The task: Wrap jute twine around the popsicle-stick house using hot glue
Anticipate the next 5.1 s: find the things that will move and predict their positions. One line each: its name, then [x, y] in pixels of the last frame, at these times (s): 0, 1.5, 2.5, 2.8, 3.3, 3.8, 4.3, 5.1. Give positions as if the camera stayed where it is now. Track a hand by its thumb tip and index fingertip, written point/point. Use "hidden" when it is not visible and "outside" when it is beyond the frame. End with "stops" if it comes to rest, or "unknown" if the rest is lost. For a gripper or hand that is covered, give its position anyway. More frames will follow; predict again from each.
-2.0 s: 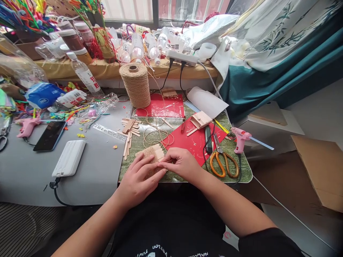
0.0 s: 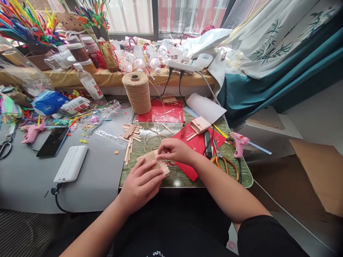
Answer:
twine-wrapped popsicle-stick house: [154, 163] [153, 170] [157, 188] [146, 178] [137, 169] [137, 166] [135, 161] [151, 158]
loose jute twine strand: [154, 138] [158, 138] [159, 140] [160, 139] [163, 140] [163, 141] [166, 147] [170, 149]
left hand: [157, 181]/[167, 177] [155, 177]/[154, 153] [149, 195]/[155, 167] [130, 175]/[140, 155] [123, 160]/[133, 153] [123, 161]/[135, 150] [125, 162]/[123, 149] [154, 172]/[139, 152]
right hand: [156, 157]/[160, 156] [152, 155]/[156, 152] [160, 161]/[163, 162] [162, 159]/[159, 159] [164, 161]/[160, 160] [166, 164]/[157, 156] [163, 173]/[155, 166] [167, 173]/[162, 163]

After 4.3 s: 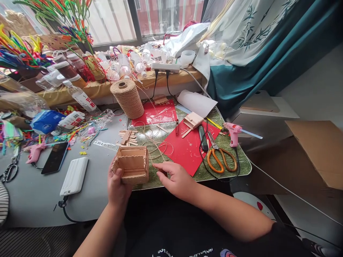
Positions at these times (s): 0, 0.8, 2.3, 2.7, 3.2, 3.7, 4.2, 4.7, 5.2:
twine-wrapped popsicle-stick house: [131, 165] [147, 160] [148, 163] stops
loose jute twine strand: [158, 148] [164, 149] [167, 151] stops
left hand: [121, 168]/[119, 156] [153, 173]/[136, 156] [126, 168]/[116, 170] [124, 172]/[119, 172] [128, 172]/[123, 174] [147, 177]/[139, 177] [145, 179]/[141, 179] [140, 179]/[131, 179] [129, 173]/[122, 176]
right hand: [158, 173]/[150, 167] [163, 173]/[158, 164] [166, 182]/[160, 169] stops

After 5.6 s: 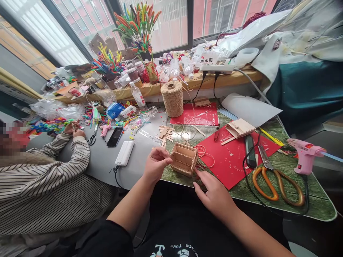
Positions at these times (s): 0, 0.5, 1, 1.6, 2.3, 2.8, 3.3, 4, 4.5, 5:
twine-wrapped popsicle-stick house: [183, 159] [183, 159] [187, 161] [184, 160] [184, 165] [185, 165] [183, 167] stops
pink hot glue gun: [306, 153] [306, 153] [306, 153] [306, 153] [306, 153] [306, 153] [306, 153] [310, 151] [327, 151] [291, 163]
left hand: [172, 160]/[165, 157] [154, 147]/[156, 161] [192, 171]/[207, 152] [189, 160]/[197, 156] [190, 160]/[196, 162] [194, 165]/[197, 168] [193, 164]/[197, 168] [193, 162]/[195, 165] stops
right hand: [197, 183]/[192, 169] [196, 182]/[192, 170] [196, 183]/[193, 170] [195, 187]/[194, 169] [202, 183]/[196, 167] [200, 184]/[196, 166] [209, 173]/[203, 169] [308, 158]/[339, 160] [310, 151]/[308, 151] [276, 163]/[269, 166]

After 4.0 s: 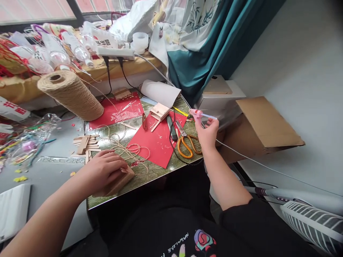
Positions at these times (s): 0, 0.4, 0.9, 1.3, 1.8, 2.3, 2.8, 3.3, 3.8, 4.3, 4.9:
pink hot glue gun: [198, 116] [204, 113] [188, 130] [163, 143] [169, 140] [156, 172] [151, 176] [150, 174] stops
right hand: [197, 122]/[208, 118] [197, 117]/[197, 117] [179, 136]/[179, 139] [157, 150]/[151, 143] [161, 143]/[164, 146] [149, 178]/[147, 179] [145, 185]/[147, 185] [145, 182]/[145, 182] [144, 183]/[143, 183] [143, 183]/[143, 183] [143, 182]/[147, 184]

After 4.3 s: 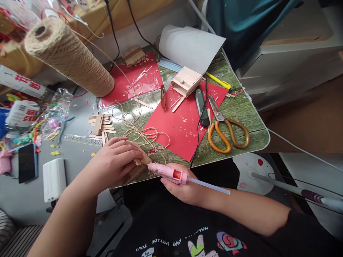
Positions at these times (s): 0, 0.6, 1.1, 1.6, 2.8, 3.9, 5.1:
pink hot glue gun: [170, 173] [170, 174] [171, 175] [258, 132] [256, 81] [248, 86] [248, 86]
right hand: [161, 181]/[161, 180] [161, 180]/[167, 183] [162, 183]/[165, 182] [231, 132]/[229, 134] [243, 84]/[244, 78] [170, 171]/[162, 158] [153, 178]/[140, 167]

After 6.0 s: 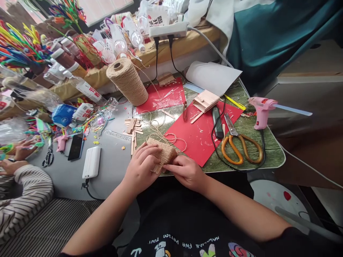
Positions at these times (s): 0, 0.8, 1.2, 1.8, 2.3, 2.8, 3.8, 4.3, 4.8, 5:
twine-wrapped popsicle-stick house: [160, 155] [158, 156] [158, 167] [162, 167] [165, 166] [164, 166] [166, 164] [165, 166] stops
loose jute twine strand: [167, 137] [167, 138] [161, 138] [159, 135] stops
left hand: [160, 164]/[159, 164] [156, 163]/[160, 153] [160, 166]/[152, 160] [162, 168]/[167, 163] [167, 179]/[169, 160] [166, 175]/[168, 159] [167, 174]/[168, 159] [162, 165]/[168, 160] stops
right hand: [173, 170]/[161, 167] [176, 167]/[170, 162] [173, 154]/[174, 154] [170, 149]/[172, 148] [172, 145]/[173, 145] [171, 158]/[170, 159] [173, 158]/[164, 155] [172, 159]/[163, 152] [172, 159]/[162, 153] [172, 163]/[163, 156]

